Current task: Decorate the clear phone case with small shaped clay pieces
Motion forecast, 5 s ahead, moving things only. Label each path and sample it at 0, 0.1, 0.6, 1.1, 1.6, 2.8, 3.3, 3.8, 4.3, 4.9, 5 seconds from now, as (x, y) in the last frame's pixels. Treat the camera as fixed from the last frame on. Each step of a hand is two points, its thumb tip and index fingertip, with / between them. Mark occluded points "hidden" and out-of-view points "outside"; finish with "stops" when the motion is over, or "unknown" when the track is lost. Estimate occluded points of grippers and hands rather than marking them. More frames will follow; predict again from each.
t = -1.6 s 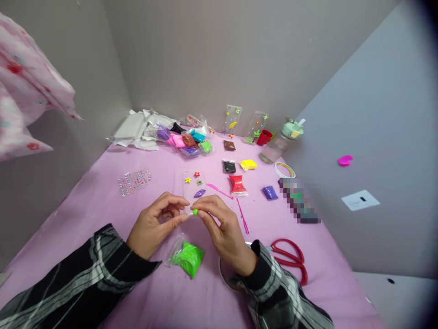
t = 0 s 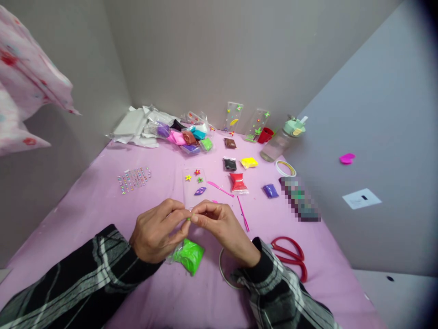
small green clay piece (thin strip): (189, 219) (189, 220) (202, 205) (203, 204) hidden (201, 207) (215, 200) (202, 206) (197, 210) (191, 215) (192, 216)
tiny green clay lump: hidden hidden (178, 198) (181, 202) hidden hidden hidden hidden (170, 226) (162, 222) (163, 223)
left hand: (184, 216)/(190, 218) (185, 217)/(191, 218) (179, 196)/(180, 203) (185, 200)/(184, 202) (190, 207)/(187, 213) (184, 204)/(188, 205) (184, 200)/(187, 205) (185, 204)/(184, 202) (198, 230)/(205, 214) (190, 217)/(196, 213) (190, 218)/(197, 214)
right hand: (189, 218)/(190, 220) (190, 218)/(191, 221) (203, 204)/(195, 201) (202, 206)/(201, 206) (208, 200)/(207, 206) (201, 205)/(200, 207) (215, 192)/(211, 201) (201, 208)/(200, 206) (193, 221)/(197, 229) (195, 216)/(193, 217) (195, 216)/(193, 216)

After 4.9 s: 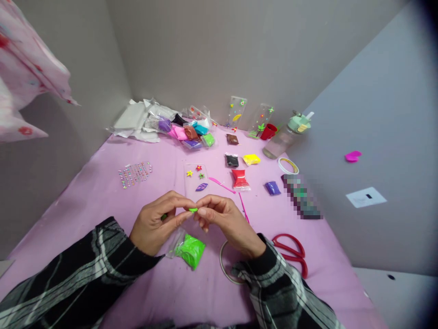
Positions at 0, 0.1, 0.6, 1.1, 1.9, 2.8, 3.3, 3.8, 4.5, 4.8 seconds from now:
small green clay piece (thin strip): (193, 210) (194, 211) (180, 207) (189, 204) (192, 207) stops
left hand: (191, 212)/(198, 208) (192, 213)/(198, 210) (178, 196)/(174, 216) (187, 203)/(184, 209) (192, 212)/(195, 205) (191, 212)/(196, 210) (191, 211)/(195, 208) stops
right hand: (197, 211)/(194, 212) (197, 212)/(195, 212) (210, 192)/(205, 205) (207, 196)/(201, 206) (196, 208)/(195, 218) (194, 210)/(193, 214) (195, 210)/(192, 214) (195, 210)/(194, 215) stops

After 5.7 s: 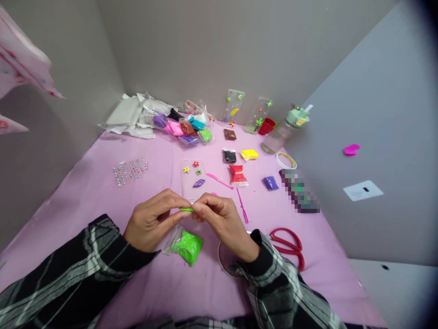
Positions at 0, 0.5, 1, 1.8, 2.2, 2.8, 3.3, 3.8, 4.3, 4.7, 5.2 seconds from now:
left hand: (190, 212)/(193, 208) (190, 212)/(193, 209) (190, 210)/(190, 211) (187, 206)/(184, 215) (186, 205)/(189, 204) (186, 207)/(192, 206) (186, 207)/(191, 205) (186, 206)/(191, 205) (184, 206)/(189, 204) (184, 206)/(189, 203) (184, 203)/(187, 201)
right hand: (192, 207)/(192, 217) (191, 206)/(190, 215) (190, 207)/(190, 213) (198, 197)/(194, 206) (194, 203)/(191, 206) (190, 208)/(190, 210) (191, 206)/(191, 212) (191, 208)/(190, 212) (189, 211)/(191, 210) (190, 208)/(190, 208) (191, 207)/(189, 206)

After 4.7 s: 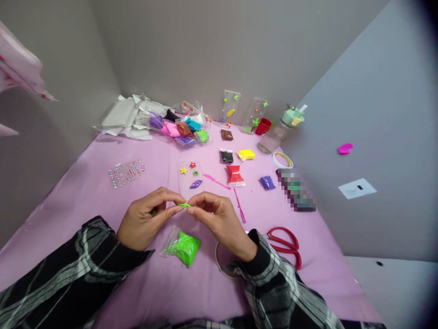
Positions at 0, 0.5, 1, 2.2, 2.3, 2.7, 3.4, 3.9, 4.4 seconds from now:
small green clay piece (thin strip): (184, 205) (184, 203) (185, 188) stops
left hand: (180, 207)/(185, 204) (179, 204)/(183, 202) (182, 184)/(184, 186) (185, 183)/(189, 186) (185, 182)/(190, 186) (186, 183)/(189, 187) (187, 182)/(190, 187) (186, 182)/(192, 185) (185, 180)/(188, 187)
right hand: (185, 209)/(186, 209) (187, 208)/(185, 207) (205, 185)/(200, 191) (194, 199)/(187, 195) (195, 197)/(187, 196) unknown

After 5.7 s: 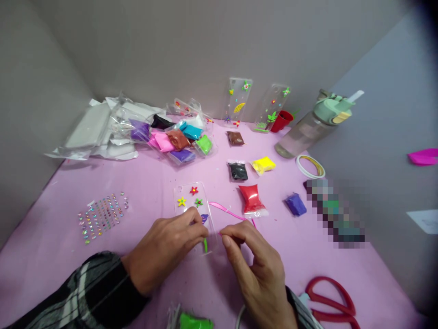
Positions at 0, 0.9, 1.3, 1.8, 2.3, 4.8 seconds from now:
small green clay piece (thin strip): (205, 244) (186, 234) (186, 235) (186, 233) (185, 234) (182, 232)
left hand: (202, 233)/(205, 240) (183, 224)/(189, 234) (184, 223)/(188, 234) (182, 225)/(189, 232) (181, 227)/(186, 235) (182, 218)/(189, 228)
right hand: (230, 239)/(221, 241) (200, 255)/(186, 248) (198, 255)/(184, 249) (199, 254)/(185, 248) (199, 253)/(188, 250) (188, 267)/(178, 256)

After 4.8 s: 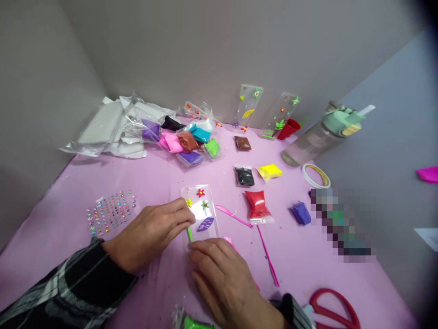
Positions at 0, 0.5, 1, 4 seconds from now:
right hand: (196, 270)/(186, 258) (196, 271)/(186, 260) (201, 269)/(194, 270) unknown

